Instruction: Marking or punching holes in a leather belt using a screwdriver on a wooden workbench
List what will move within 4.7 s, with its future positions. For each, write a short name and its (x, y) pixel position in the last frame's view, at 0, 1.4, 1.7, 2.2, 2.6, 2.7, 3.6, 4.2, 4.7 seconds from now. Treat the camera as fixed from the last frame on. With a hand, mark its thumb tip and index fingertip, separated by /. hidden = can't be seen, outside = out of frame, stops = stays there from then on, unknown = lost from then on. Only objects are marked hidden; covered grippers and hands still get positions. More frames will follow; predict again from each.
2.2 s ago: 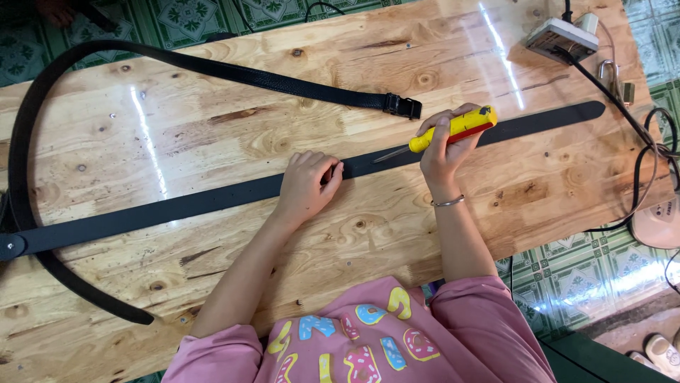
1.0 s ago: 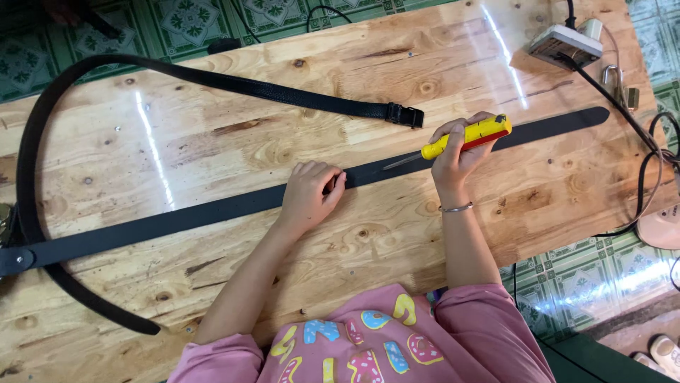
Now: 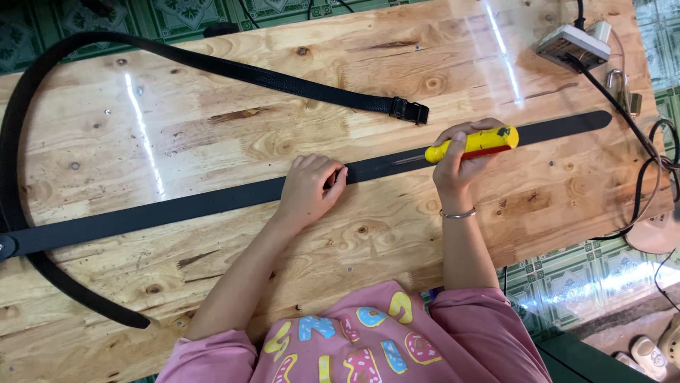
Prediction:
yellow and red screwdriver: (457, 148) (426, 157) stops
right hand: (460, 130)/(476, 124) (422, 144)/(441, 142) (423, 143)/(443, 141) (426, 142)/(444, 141) (428, 142)/(449, 140) (431, 140)/(451, 138) stops

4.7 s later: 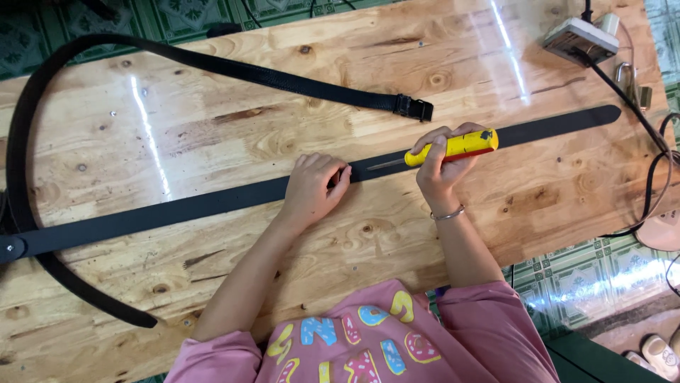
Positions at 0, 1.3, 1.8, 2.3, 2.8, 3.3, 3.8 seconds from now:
yellow and red screwdriver: (435, 152) (447, 148) (419, 146) (337, 190) (293, 192) (216, 213) (183, 210)
left hand: (351, 169)/(347, 172) (349, 171)/(347, 172) (319, 193)/(308, 166) (216, 220)/(200, 194) (216, 216)/(199, 192) stops
right hand: (438, 136)/(454, 133) (448, 129)/(467, 127) (394, 136)/(406, 128) (348, 188)/(345, 175) (302, 192)/(299, 180) (193, 230)/(197, 205) (164, 223)/(167, 209)

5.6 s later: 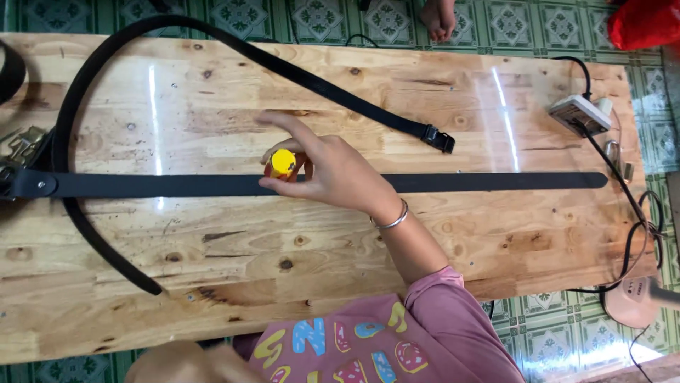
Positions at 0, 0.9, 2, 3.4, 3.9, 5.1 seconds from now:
yellow and red screwdriver: (283, 167) (309, 185) (327, 182) (299, 193) (313, 187) (608, 206)
left hand: outside (237, 153)/(238, 148) (234, 155)/(240, 149) (236, 154)/(241, 148) (237, 155)/(240, 150) (242, 155)/(250, 151)
right hand: (267, 184)/(259, 115) (307, 201)/(286, 190) (325, 197)/(303, 185) (292, 210)/(270, 195) (309, 201)/(288, 189) (636, 205)/(630, 205)

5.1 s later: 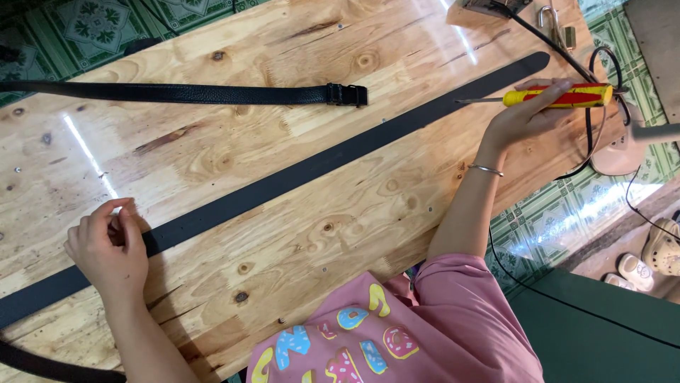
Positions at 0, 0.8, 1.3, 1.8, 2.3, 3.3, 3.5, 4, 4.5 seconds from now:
yellow and red screwdriver: (537, 98) (527, 96) (532, 84) (486, 103) (490, 101) (483, 103) (479, 104) (512, 93) (528, 101)
right hand: (563, 88)/(559, 88) (553, 85)/(543, 84) (549, 70)/(568, 60) (483, 91)/(481, 89) (488, 88)/(486, 91) (480, 91)/(468, 97) (474, 90)/(463, 98) (523, 86)/(498, 89) (554, 94)/(523, 90)

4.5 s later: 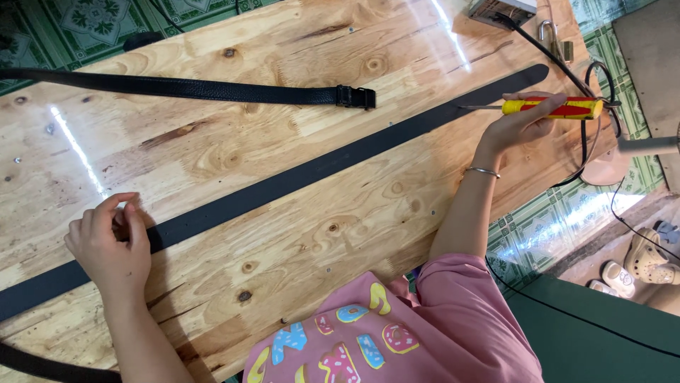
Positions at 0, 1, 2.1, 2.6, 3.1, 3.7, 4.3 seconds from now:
yellow and red screwdriver: (533, 107) (540, 69) (541, 74) (549, 90) (531, 78) stops
right hand: (559, 101)/(529, 97) (513, 66)/(514, 71) (516, 70)/(526, 66) (525, 80)/(523, 74) (504, 73)/(502, 72) (500, 76)/(505, 61) (500, 68)/(502, 72)

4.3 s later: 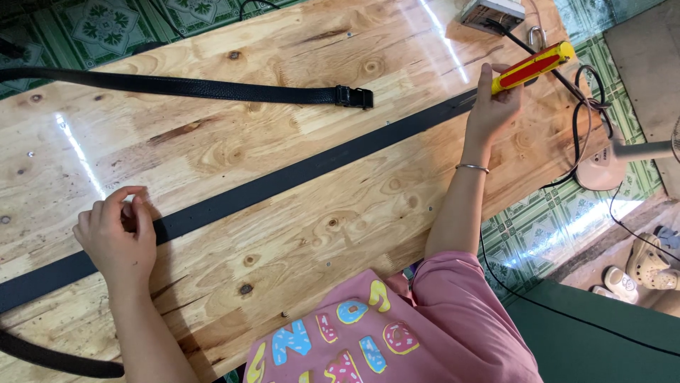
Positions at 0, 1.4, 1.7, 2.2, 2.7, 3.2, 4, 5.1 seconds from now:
yellow and red screwdriver: (515, 77) (520, 88) (513, 75) (524, 85) (513, 77) (499, 91) (504, 84) (501, 80)
right hand: (490, 66)/(492, 70) (519, 76)/(543, 75) (506, 69)/(521, 61) (513, 73)/(546, 76) (497, 68)/(527, 65) (502, 76)/(551, 81) (558, 65)/(560, 53) (556, 55)/(550, 41)

